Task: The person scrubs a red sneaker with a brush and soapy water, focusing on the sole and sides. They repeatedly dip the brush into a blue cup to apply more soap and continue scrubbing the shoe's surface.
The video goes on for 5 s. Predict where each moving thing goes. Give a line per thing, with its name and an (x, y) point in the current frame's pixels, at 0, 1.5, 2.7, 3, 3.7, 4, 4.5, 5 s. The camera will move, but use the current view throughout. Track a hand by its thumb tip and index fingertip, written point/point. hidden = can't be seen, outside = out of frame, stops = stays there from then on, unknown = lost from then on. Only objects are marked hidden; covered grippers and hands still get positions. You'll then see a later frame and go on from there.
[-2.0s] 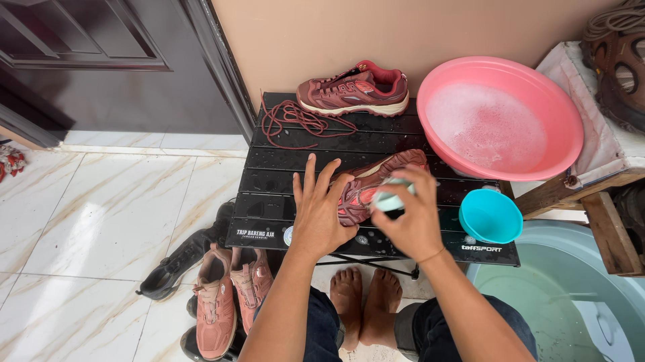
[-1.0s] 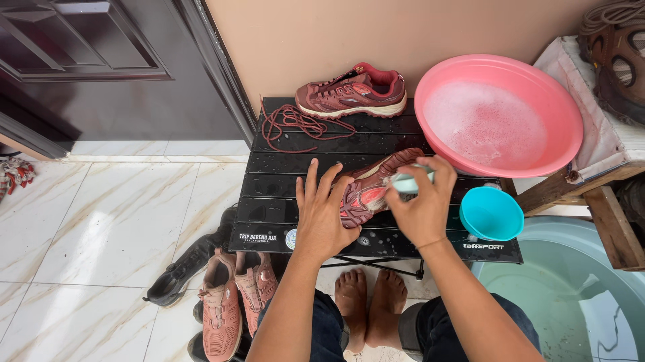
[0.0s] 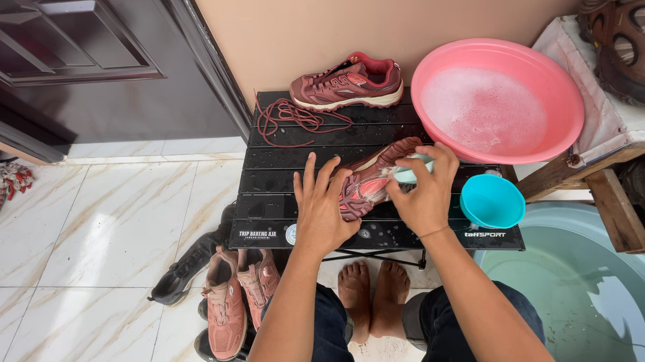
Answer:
left hand: (355, 223)/(350, 175) (358, 222)/(350, 174) (356, 223)/(350, 175) (359, 225)/(352, 177) (367, 229)/(356, 182) stops

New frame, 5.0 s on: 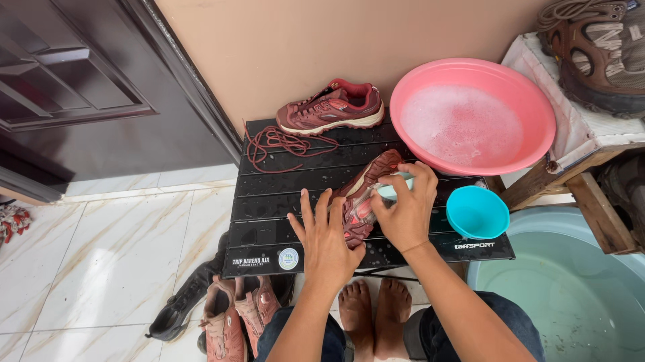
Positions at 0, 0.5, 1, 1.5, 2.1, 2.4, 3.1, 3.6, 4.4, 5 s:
mint green scrub brush: (394, 187) (394, 185) (394, 185) (394, 187) (399, 183) (377, 198) (386, 186) (385, 188) (378, 207) (371, 211)
right hand: (378, 194)/(383, 183) (378, 192)/(383, 182) (380, 193)/(384, 182) (379, 194)/(384, 185) (382, 190)/(389, 180) (363, 203)/(365, 196) (371, 194)/(377, 183) (370, 194)/(375, 181) (362, 217)/(360, 207) (358, 226)/(353, 215)

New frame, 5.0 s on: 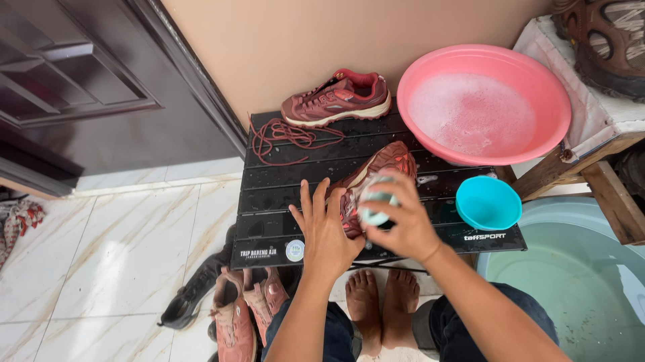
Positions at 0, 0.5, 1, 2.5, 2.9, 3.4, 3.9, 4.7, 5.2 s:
red sneaker without laces: (371, 184) (369, 186) (368, 188) (372, 184) (368, 187) (359, 197) stops
mint green scrub brush: (377, 203) (383, 205) (379, 207) (371, 207) (392, 193) (387, 193) (383, 194) (375, 192) (390, 180)
left hand: (360, 237)/(343, 193) (357, 240)/(344, 193) (358, 239)/(343, 194) (349, 237)/(343, 189) (349, 238)/(341, 188) (352, 242)/(338, 189) (344, 232)/(332, 183) (350, 227)/(342, 177) (354, 224)/(342, 176)
right hand: (364, 219)/(359, 207) (367, 223)/(364, 210) (365, 226)/(361, 213) (355, 220)/(353, 210) (377, 202)/(377, 190) (373, 201)/(373, 189) (368, 219)/(377, 181) (363, 217)/(367, 191) (374, 204)/(378, 171)

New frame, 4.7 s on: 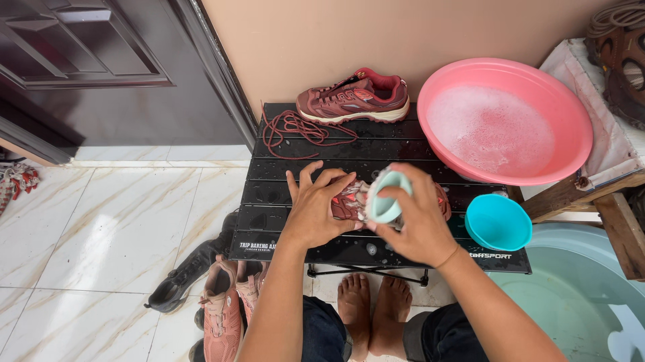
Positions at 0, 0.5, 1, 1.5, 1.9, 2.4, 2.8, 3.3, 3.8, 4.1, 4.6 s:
red sneaker without laces: (371, 201) (370, 200) (382, 198) (385, 198) (377, 202) (386, 197) (379, 201) (387, 195) (379, 200) (380, 204) (380, 209)
mint green scrub brush: (387, 197) (403, 187) (386, 201) (387, 205) (403, 192) (389, 206) (406, 191) (392, 206) (402, 200) (408, 198) (411, 195)
right hand: (371, 222)/(379, 195) (384, 209)/(392, 177) (370, 226)/(374, 189) (369, 227)/(369, 195) (385, 213)/(394, 177) (371, 232)/(374, 192) (389, 213)/(395, 175) (374, 227)/(376, 195) (382, 225)/(386, 187) (388, 223)/(393, 187) (390, 219)/(395, 190)

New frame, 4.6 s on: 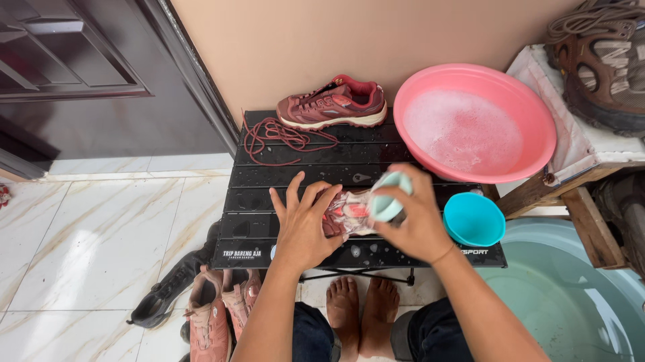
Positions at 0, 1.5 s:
mint green scrub brush: (389, 196) (408, 183)
right hand: (370, 221)/(374, 193) (390, 201)/(394, 177)

